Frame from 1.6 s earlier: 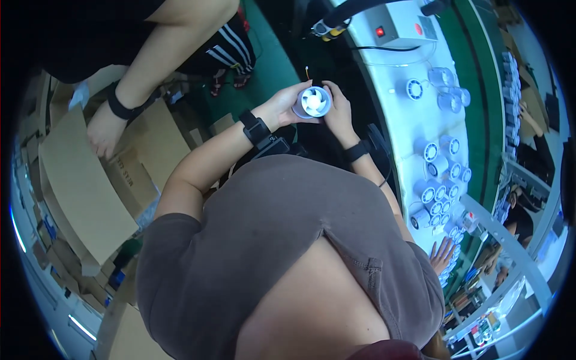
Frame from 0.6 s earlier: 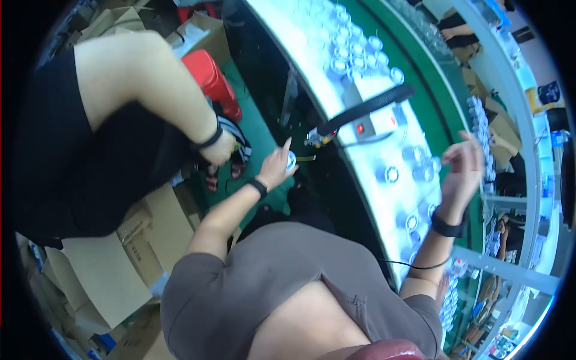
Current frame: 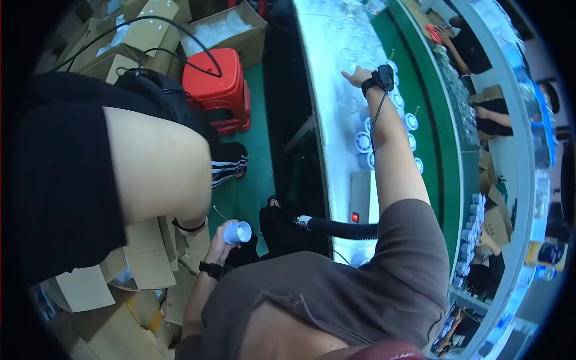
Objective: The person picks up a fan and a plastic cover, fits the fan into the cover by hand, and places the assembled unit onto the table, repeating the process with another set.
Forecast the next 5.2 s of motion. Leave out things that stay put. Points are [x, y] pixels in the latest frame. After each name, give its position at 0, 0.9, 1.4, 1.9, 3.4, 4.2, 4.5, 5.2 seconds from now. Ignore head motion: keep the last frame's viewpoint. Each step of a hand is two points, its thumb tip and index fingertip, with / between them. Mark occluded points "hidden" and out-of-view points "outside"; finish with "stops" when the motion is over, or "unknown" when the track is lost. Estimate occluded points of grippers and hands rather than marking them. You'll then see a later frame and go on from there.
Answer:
white cylindrical fan: [237, 233] [239, 268] [230, 280] [239, 281] [245, 313] [260, 330] [264, 332] [265, 334]
clear plastic cover: [351, 72] [318, 284] [288, 220] [287, 257] [258, 325] [263, 337] stops
left hand: [224, 224]/[235, 222] [233, 254]/[245, 263] [222, 271]/[232, 270] [235, 277]/[239, 273] [235, 316]/[239, 306] [239, 350]/[253, 324] [244, 347]/[257, 329] [247, 355]/[265, 334]
right hand: [341, 73]/[355, 67] [337, 289]/[329, 272] [305, 215]/[296, 208] [303, 251]/[288, 244] [263, 337]/[264, 312] [263, 347]/[273, 321] stops

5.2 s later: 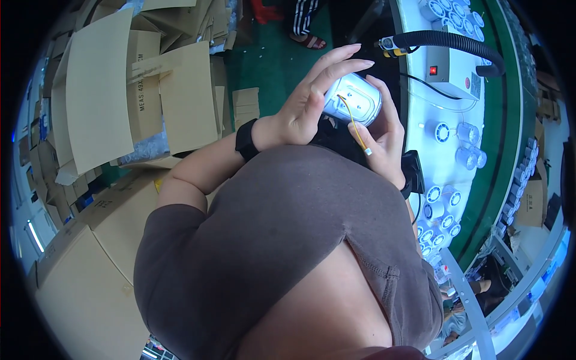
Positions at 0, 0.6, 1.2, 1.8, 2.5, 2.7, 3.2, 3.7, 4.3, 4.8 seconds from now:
white cylindrical fan: [351, 98] [446, 109] [477, 119] stops
clear plastic cover: [356, 100] [449, 112] [480, 119] stops
white cylindrical fan: hidden hidden [489, 48] [506, 57] [374, 73] [358, 66] [362, 49] [352, 47] [262, 70] [278, 49]
left hand: [328, 92]/[363, 63] [348, 36]/[365, 46] [330, 31]/[330, 38] [354, 47]/[348, 50] [371, 61]/[385, 79] [355, 48]/[367, 66] [363, 31]/[355, 37] [354, 53]/[359, 33] [250, 54]/[262, 58] [267, 31]/[279, 39]
right hand: [348, 124]/[367, 79] [459, 114]/[464, 108] [499, 84]/[507, 78] [506, 63]/[507, 59] [359, 70]/[395, 66] [344, 69]/[382, 58] [394, 91]/[407, 86] unknown

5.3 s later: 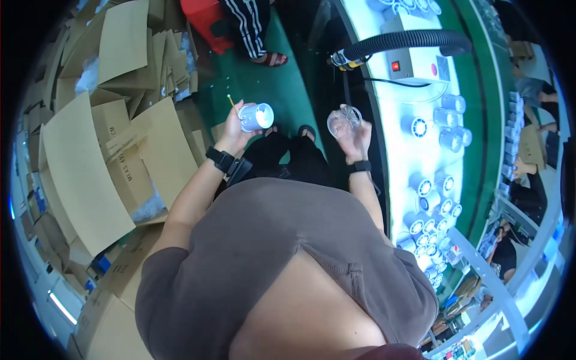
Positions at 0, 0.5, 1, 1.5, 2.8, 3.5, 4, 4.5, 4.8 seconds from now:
white cylindrical fan: [256, 117] [271, 111] [245, 142] [237, 152] [285, 138] [304, 148] [308, 153] [310, 146] [313, 150]
clear plastic cover: [344, 122] [317, 132] [333, 82] [314, 81] [321, 137] [321, 143] [318, 144] [320, 138] [323, 140]
left hand: [241, 100]/[257, 105] [255, 96]/[269, 99] [228, 131]/[239, 132] [219, 142]/[231, 142] [286, 134]/[285, 120] [284, 138]/[301, 124] [284, 123]/[313, 124] [282, 120]/[313, 117] [287, 129]/[317, 119]
right hand: [370, 119]/[346, 105] [351, 139]/[330, 86] [343, 81]/[333, 75] [328, 77]/[314, 76] [334, 138]/[327, 122] [337, 148]/[330, 122] [328, 163]/[330, 132] [332, 153]/[334, 124] [334, 159]/[336, 128]

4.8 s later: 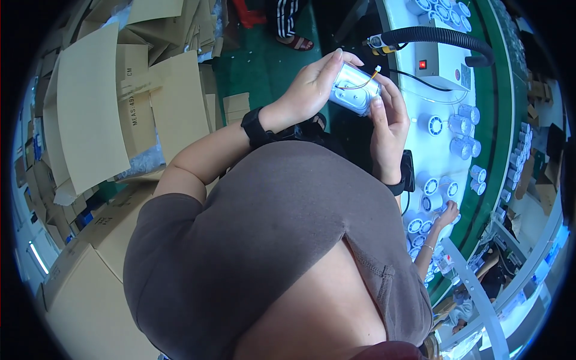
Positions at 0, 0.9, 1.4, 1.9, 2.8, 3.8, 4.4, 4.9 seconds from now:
white cylindrical fan: [469, 114] [469, 114] [469, 114] [469, 114] [476, 112] [484, 114] [509, 171] [521, 160]
clear plastic cover: [472, 114] [472, 114] [472, 114] [472, 114] [478, 113] [485, 113] [510, 170] [522, 159]
white cylindrical fan: [354, 88] [353, 94] [448, 128] [470, 139] [464, 149] [497, 172] [516, 210] [508, 167]
clear plastic cover: [358, 90] [357, 97] [450, 130] [471, 140] [465, 150] [497, 176] [516, 213] [509, 167]
fan in clear cover: [460, 125] [460, 125] [460, 125] [460, 125] [466, 122] [478, 127] [506, 183] [520, 143]
fan in clear cover: [461, 148] [461, 148] [461, 148] [461, 148] [474, 148] [511, 178] [518, 224] [515, 187]
left hand: [338, 56]/[360, 65] [339, 60]/[368, 77] [403, 68]/[400, 88] [466, 113]/[461, 108] [463, 128]/[477, 125] [480, 143]/[488, 125] [505, 194]/[515, 174] [521, 148]/[528, 132]
right hand: [373, 99]/[377, 76] [371, 100]/[373, 83] [449, 130]/[458, 132] [467, 142]/[480, 142] [458, 156]/[470, 144] [489, 177]/[503, 174] [515, 211]/[517, 210] [511, 161]/[509, 172]

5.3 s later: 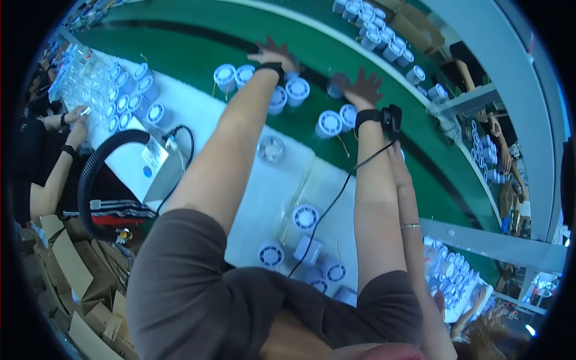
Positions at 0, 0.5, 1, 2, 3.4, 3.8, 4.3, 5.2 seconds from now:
white cylindrical fan: [208, 62] [215, 33] [215, 33] [215, 33] [215, 33] [215, 33] [215, 33] hidden
clear plastic cover: [209, 60] [216, 32] [216, 32] [216, 32] [216, 32] [216, 32] [216, 32] hidden
fan in clear cover: [337, 75] [293, 58] stops
white cylindrical fan: [225, 76] [225, 76] [225, 76] [225, 76] [225, 76] [225, 76] [152, 75] [149, 97]
white cylindrical fan: [245, 76] [245, 76] [245, 76] [245, 76] [245, 76] [177, 65] [169, 81] [169, 88]
white cylindrical fan: [276, 99] [253, 92] [232, 87] [197, 166] [143, 124] stops
white cylindrical fan: [296, 91] [281, 86] [265, 73] [226, 152] [176, 106] stops
white cylindrical fan: [328, 124] [314, 117] [306, 111] [198, 132] stops
white cylindrical fan: [347, 116] [335, 109] [332, 108] [223, 136] stops
white cylindrical fan: hidden hidden [280, 113] [280, 113] [280, 113] [280, 113] [280, 113] [249, 92]
white cylindrical fan: hidden [365, 119] [365, 119] [365, 119] [365, 119] [365, 119] [365, 119] [308, 96]
left hand: [299, 64]/[280, 43] [294, 105]/[297, 79] [277, 87]/[281, 65] [229, 171]/[235, 147] [146, 230]/[153, 207] [147, 239]/[155, 231] [154, 237]/[163, 233] [179, 233]/[183, 222]
right hand: [333, 83]/[360, 73] [305, 127]/[322, 104] [300, 121]/[320, 105] [264, 220]/[255, 173] [183, 110]/[182, 80] [162, 61]/[170, 37] [151, 86]/[158, 66] [254, 104]/[253, 74]

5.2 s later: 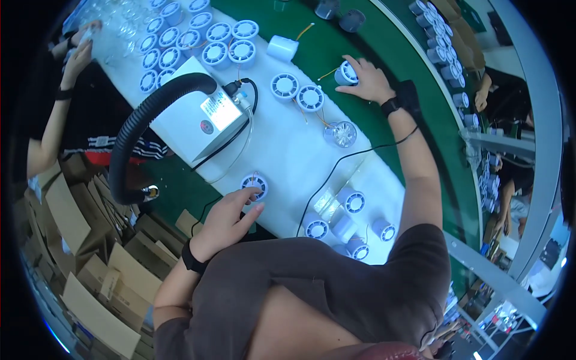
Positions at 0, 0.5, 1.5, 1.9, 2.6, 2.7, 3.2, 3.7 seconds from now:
fan in clear cover: [340, 135] [340, 135] [340, 135] [340, 135] [371, 41] [355, 47] [339, 27] [339, 27]
white cylindrical fan: [254, 187] [254, 187] [254, 187] [254, 187] [254, 187] [254, 187] [252, 219] [199, 281]
white cylindrical fan: [347, 73] [284, 51] [249, 85] [249, 85] hidden hidden hidden hidden
white cylindrical fan: [364, 81] [309, 62] [285, 85] [285, 85] [285, 85] [285, 85] [285, 85] hidden
white cylindrical fan: [283, 49] [283, 49] [279, 66] [282, 170] [273, 190] [273, 190] [273, 190] hidden
left hand: [256, 207]/[256, 193] [267, 222]/[263, 204] [255, 226]/[251, 209] [263, 239]/[260, 219] [262, 219]/[245, 195] [266, 215]/[249, 191] [253, 230]/[247, 198] [180, 284]/[192, 259]
right hand: [342, 84]/[349, 54] [277, 58]/[294, 36] [297, 60]/[310, 33] [293, 167]/[295, 138] [358, 52]/[381, 45] [346, 51]/[369, 43] [284, 235]/[278, 204] [193, 303]/[186, 285]

